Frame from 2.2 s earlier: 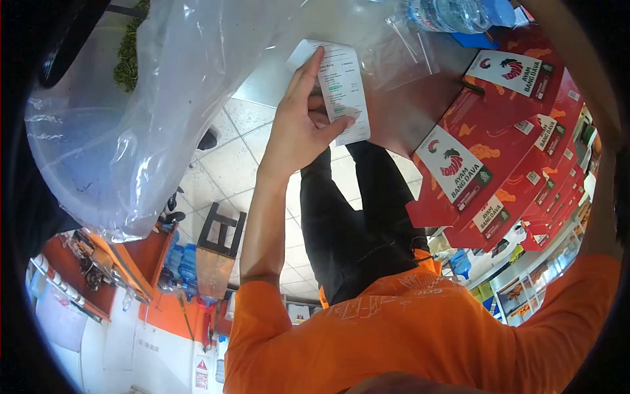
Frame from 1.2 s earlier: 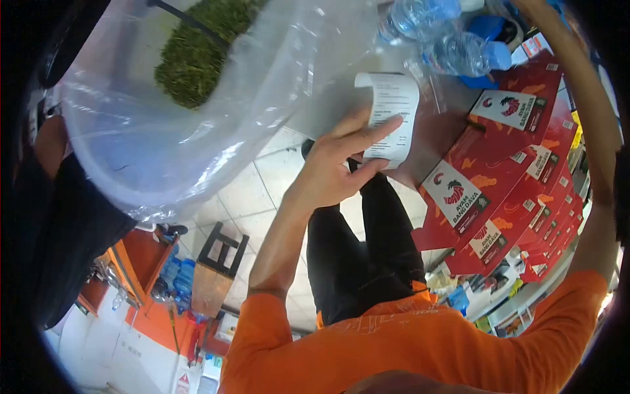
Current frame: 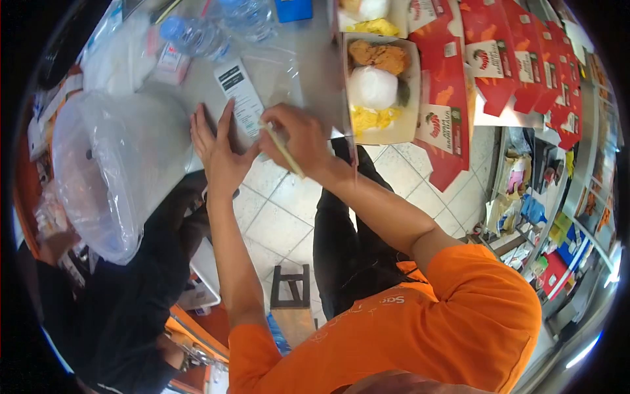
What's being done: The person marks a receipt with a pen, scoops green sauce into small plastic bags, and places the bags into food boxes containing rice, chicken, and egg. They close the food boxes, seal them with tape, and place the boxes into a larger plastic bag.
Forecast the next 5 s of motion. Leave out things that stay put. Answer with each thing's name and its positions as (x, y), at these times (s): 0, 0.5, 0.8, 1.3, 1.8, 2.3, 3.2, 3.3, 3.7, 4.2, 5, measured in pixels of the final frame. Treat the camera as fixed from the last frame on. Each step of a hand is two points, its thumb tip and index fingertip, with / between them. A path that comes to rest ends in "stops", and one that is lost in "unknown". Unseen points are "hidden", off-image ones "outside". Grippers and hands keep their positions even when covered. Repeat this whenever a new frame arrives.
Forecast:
pale yellow pen: (283, 150) (284, 121) (283, 117) (284, 128) (294, 127) (287, 127) (291, 132) (289, 130) (289, 129) (292, 129) (250, 107)
left hand: (256, 136)/(234, 98) (261, 138)/(231, 98) (264, 140)/(232, 98) (259, 139)/(227, 95) (272, 143)/(231, 96) (266, 146)/(238, 102) (262, 145)/(234, 89) (262, 144)/(234, 88) (266, 143)/(231, 87) (258, 137)/(227, 91) (253, 139)/(219, 98)
right hand: (265, 129)/(266, 115) (261, 122)/(258, 115) (259, 119)/(256, 112) (262, 128)/(259, 121) (268, 114)/(260, 109) (266, 112)/(258, 105) (270, 115)/(270, 105) (270, 113)/(270, 101) (270, 113)/(268, 101) (281, 104)/(277, 82) (270, 109)/(252, 81)

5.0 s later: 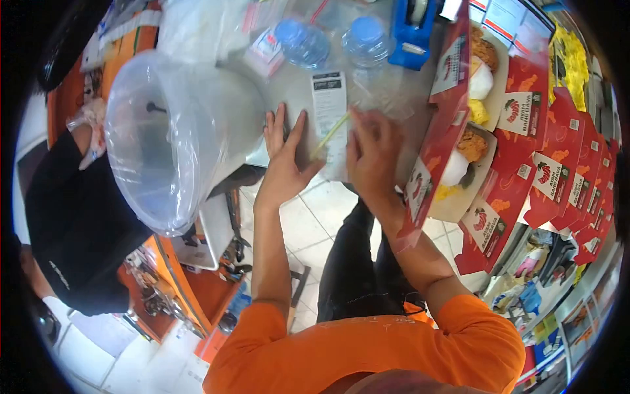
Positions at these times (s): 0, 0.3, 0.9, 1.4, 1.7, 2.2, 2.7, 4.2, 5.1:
pale yellow pen: (331, 134) (331, 130) (347, 130) (367, 164) (370, 172) (344, 175) hidden (369, 167) (342, 141)
left hand: (320, 161)/(303, 111) (321, 160)/(307, 120) (330, 165)/(317, 119) (332, 164)/(319, 116) (332, 165)/(320, 116) (332, 161)/(318, 110) (316, 160)/(310, 108) (340, 170)/(320, 112) (343, 172)/(322, 110)
right hand: (348, 143)/(342, 111) (352, 127)/(357, 103) (357, 147)/(362, 141) (345, 155)/(347, 146) (351, 163)/(350, 158) (345, 164)/(342, 146) (359, 170)/(363, 154) (346, 158)/(349, 152) (352, 144)/(352, 122)

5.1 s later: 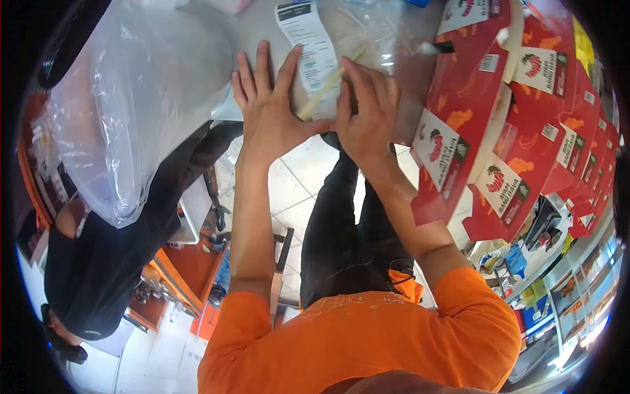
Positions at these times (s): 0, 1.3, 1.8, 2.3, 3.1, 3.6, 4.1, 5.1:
pale yellow pen: (331, 83) hidden hidden (324, 62) stops
small clear plastic bag: hidden hidden (339, 162) (300, 188) (225, 197) (209, 171) (163, 230) (89, 221)
left hand: (331, 122)/(304, 46) (307, 56)/(293, 41) (311, 137)/(317, 143) (302, 169)/(305, 163) (214, 225)/(232, 213) (204, 210)/(205, 215) (142, 243)/(109, 199) (94, 222)/(84, 187)
right hand: (343, 87)/(343, 58) (358, 171)/(355, 143) (322, 170)/(310, 155) (319, 190)/(317, 176) (237, 229)/(256, 231) (225, 199)/(242, 191) (187, 283)/(154, 229) (119, 73)/(130, 68)

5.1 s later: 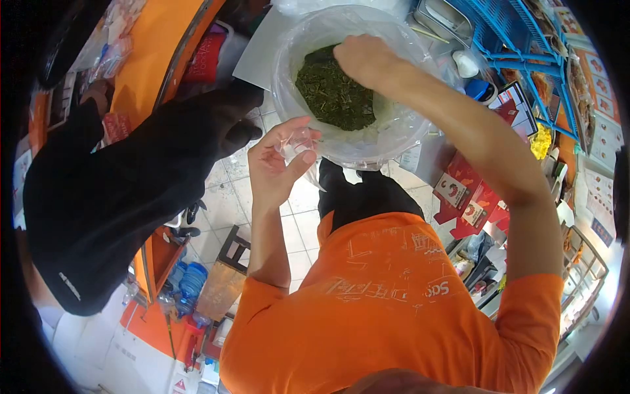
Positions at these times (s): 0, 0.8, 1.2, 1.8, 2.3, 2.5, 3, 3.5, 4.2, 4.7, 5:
small clear plastic bag: (299, 148) (337, 96) (365, 79) (366, 98) (416, 166) (460, 210) (505, 222) hidden hidden hidden hidden
black ladle: hidden (405, 73) (403, 77) (379, 45) stops
red chicken meal box: (455, 187) (455, 187) (455, 187) (455, 187) (455, 187) (455, 187) (455, 187) (458, 179) (430, 159) (436, 161) (428, 159)
left hand: (319, 153)/(307, 118) (357, 104)/(336, 61) (374, 88)/(354, 50) (365, 99)/(338, 39) (403, 129)/(400, 126) (450, 178)/(448, 179) (506, 210)/(503, 207) (449, 186)/(459, 175) (434, 175)/(422, 147) (443, 147)/(431, 138) (427, 147)/(420, 146)
right hand: (352, 65)/(353, 67) (436, 97)/(429, 97) (452, 116)/(441, 94) (391, 97)/(393, 94) (454, 164)/(450, 150) (485, 210)/(482, 206) (514, 219)/(515, 217) (493, 164)/(493, 152) (457, 171)/(463, 164) (470, 176)/(462, 175) (455, 174)/(451, 167)

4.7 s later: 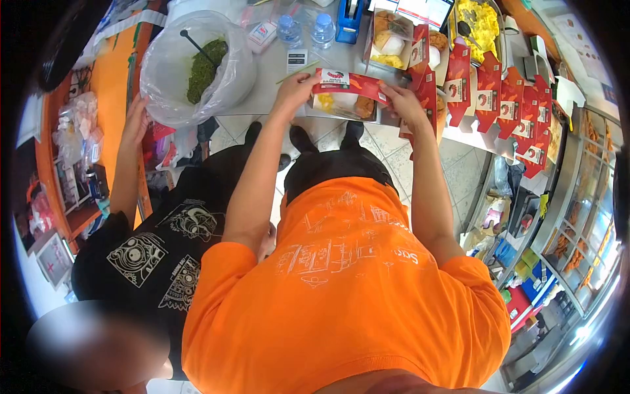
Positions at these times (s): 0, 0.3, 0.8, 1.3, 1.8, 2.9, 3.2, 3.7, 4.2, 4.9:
left hand: (319, 74)/(315, 75) (316, 85)/(317, 89) (320, 94)/(314, 89) (319, 100)/(312, 92) (332, 110)/(338, 85) (334, 113)/(345, 83) (332, 114)/(344, 85) (336, 113)/(343, 82) (346, 61)/(351, 30) (338, 116)/(349, 105)
right hand: (380, 84)/(381, 90) (374, 94)/(373, 92) (368, 116)/(362, 90) (370, 114)/(357, 91) (371, 114)/(358, 93) (360, 97)/(352, 82) (352, 25)/(362, 23) (350, 39)/(348, 43) (353, 37)/(357, 40) (348, 120)/(377, 105)

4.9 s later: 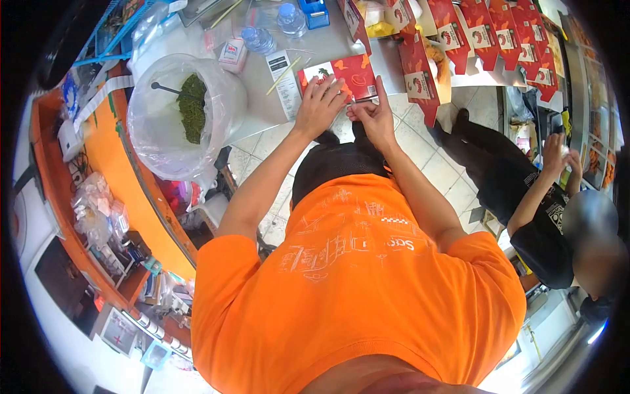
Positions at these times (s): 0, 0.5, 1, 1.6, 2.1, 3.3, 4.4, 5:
red chicken meal box: (340, 82) (339, 81) (318, 82) (301, 83) stops
red chicken meal box: (426, 73) (426, 73) (426, 73) (426, 73) (426, 73) (427, 71) (434, 63) (437, 56)
red chicken meal box: (366, 18) (366, 18) (366, 18) (366, 18) (366, 18) (366, 18) (340, 31) (366, 53)
left hand: (342, 103)/(349, 89) (343, 106)/(347, 88) (313, 107)/(301, 71) (306, 59)/(295, 37) (299, 39)/(303, 10) (440, 94)/(440, 65) (313, 50)/(310, 32) (343, 72)/(338, 55)
right hand: (354, 105)/(377, 78) (365, 101)/(377, 75) (314, 6)/(316, 7) (315, 20)/(317, 24) (310, 19)/(311, 23) (431, 90)/(443, 82) (408, 97)/(413, 73) (427, 86)/(431, 65)

